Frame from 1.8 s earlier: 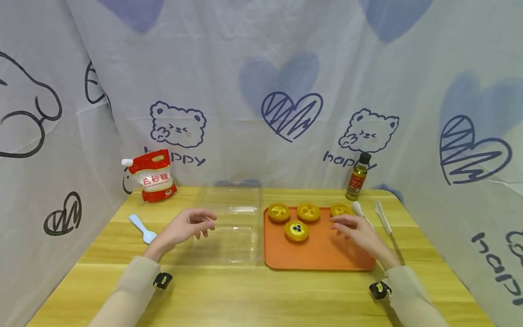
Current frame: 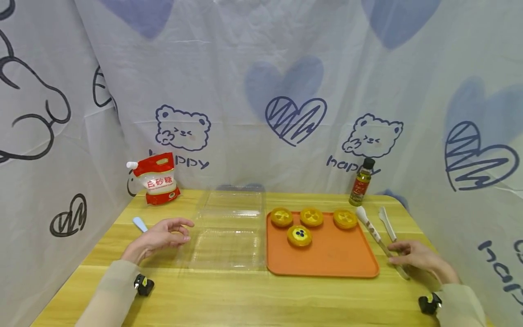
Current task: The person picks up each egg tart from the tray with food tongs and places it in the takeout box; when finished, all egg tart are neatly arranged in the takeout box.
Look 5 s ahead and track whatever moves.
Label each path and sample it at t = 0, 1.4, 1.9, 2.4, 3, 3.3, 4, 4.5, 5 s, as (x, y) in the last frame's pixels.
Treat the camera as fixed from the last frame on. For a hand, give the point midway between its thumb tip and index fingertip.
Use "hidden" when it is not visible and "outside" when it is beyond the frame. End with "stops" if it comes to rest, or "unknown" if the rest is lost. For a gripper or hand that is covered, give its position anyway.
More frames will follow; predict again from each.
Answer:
white-tipped metal food tongs: (387, 241) (378, 230) (374, 234) (375, 233) (375, 231) (374, 230) (355, 223) (340, 222) (325, 221)
yellow fruit-topped egg tart: (346, 219) (346, 219) (346, 219) (346, 220) (346, 217) (344, 216) (324, 210) (309, 210) (293, 211)
right hand: (380, 249) (382, 235) (378, 238) (377, 235) (379, 234) (377, 232) (358, 228) (345, 226) (330, 224)

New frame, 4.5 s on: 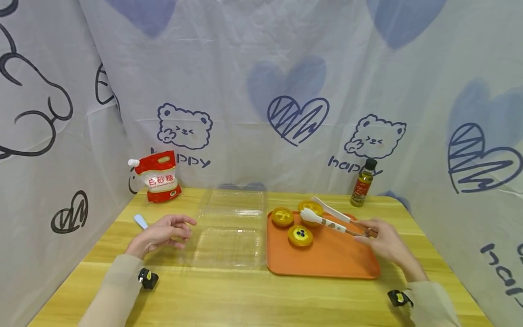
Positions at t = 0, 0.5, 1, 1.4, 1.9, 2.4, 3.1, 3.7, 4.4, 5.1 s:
white-tipped metal food tongs: (342, 223) (326, 221) (310, 223) (298, 225) (285, 227) (275, 230) (261, 230) (254, 231) (246, 233) (247, 233)
yellow fruit-topped egg tart: (311, 210) (294, 211) (277, 215) (265, 220) (252, 223) (241, 226) (227, 228) (221, 230) (214, 234) (211, 234)
right hand: (346, 226) (331, 225) (319, 225) (307, 226) (294, 228) (284, 229) (271, 229) (264, 228) (255, 229) (256, 228)

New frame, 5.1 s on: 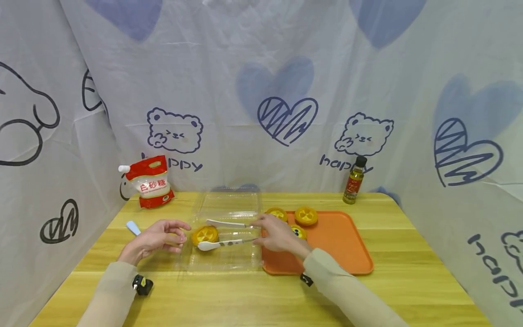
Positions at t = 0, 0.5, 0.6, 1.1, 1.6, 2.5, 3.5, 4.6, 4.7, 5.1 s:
white-tipped metal food tongs: (241, 234) (241, 233) (242, 233) (244, 232) (258, 228) (291, 225) (319, 228) (328, 237) stops
right hand: (250, 229) (251, 228) (250, 228) (253, 228) (268, 227) (299, 225) (326, 228) (337, 236) stops

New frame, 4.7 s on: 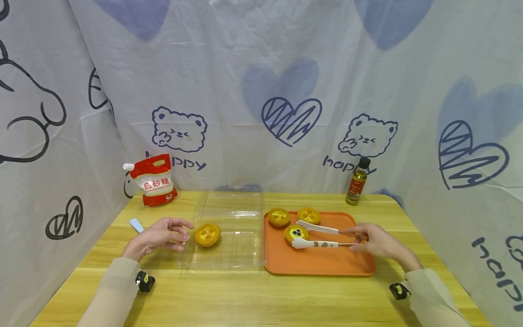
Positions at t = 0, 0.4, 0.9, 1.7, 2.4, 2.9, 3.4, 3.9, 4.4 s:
white-tipped metal food tongs: (331, 238) (330, 236) (324, 231) (304, 224) (283, 229) (272, 234) (262, 240) (256, 243) (255, 243)
blueberry-topped egg tart: (296, 236) (295, 233) (286, 227) (266, 219) (244, 229) (233, 239) (224, 249) (216, 254) (215, 254)
right hand: (339, 236) (339, 235) (332, 229) (313, 224) (294, 226) (282, 229) (271, 234) (264, 237) (263, 236)

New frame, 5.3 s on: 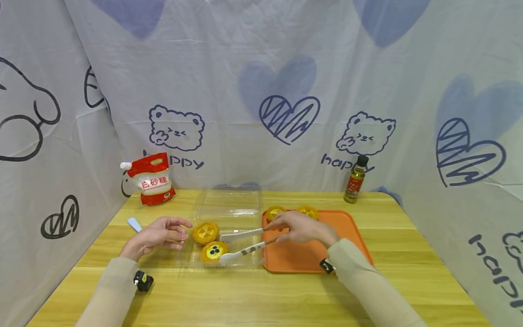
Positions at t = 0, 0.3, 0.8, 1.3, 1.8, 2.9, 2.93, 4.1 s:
white-tipped metal food tongs: (261, 239) (258, 240) (255, 240) (259, 239) (266, 233) (302, 224) (303, 224) (330, 222)
right hand: (268, 232) (266, 233) (263, 234) (266, 232) (275, 228) (308, 222) (309, 222) (336, 223)

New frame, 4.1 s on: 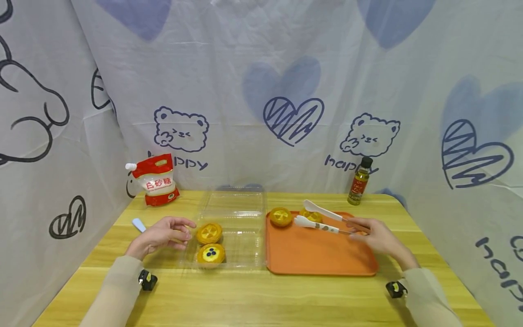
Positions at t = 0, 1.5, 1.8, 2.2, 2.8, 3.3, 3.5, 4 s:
white-tipped metal food tongs: (334, 223) (340, 222) (339, 222) (336, 223) (332, 217) (322, 215) (317, 217) (307, 217)
yellow fruit-topped egg tart: (311, 217) (311, 217) (311, 217) (308, 216) (302, 209) (290, 207) (284, 207) (274, 208)
right hand: (340, 225) (346, 221) (345, 222) (343, 222) (338, 218) (328, 217) (323, 217) (313, 218)

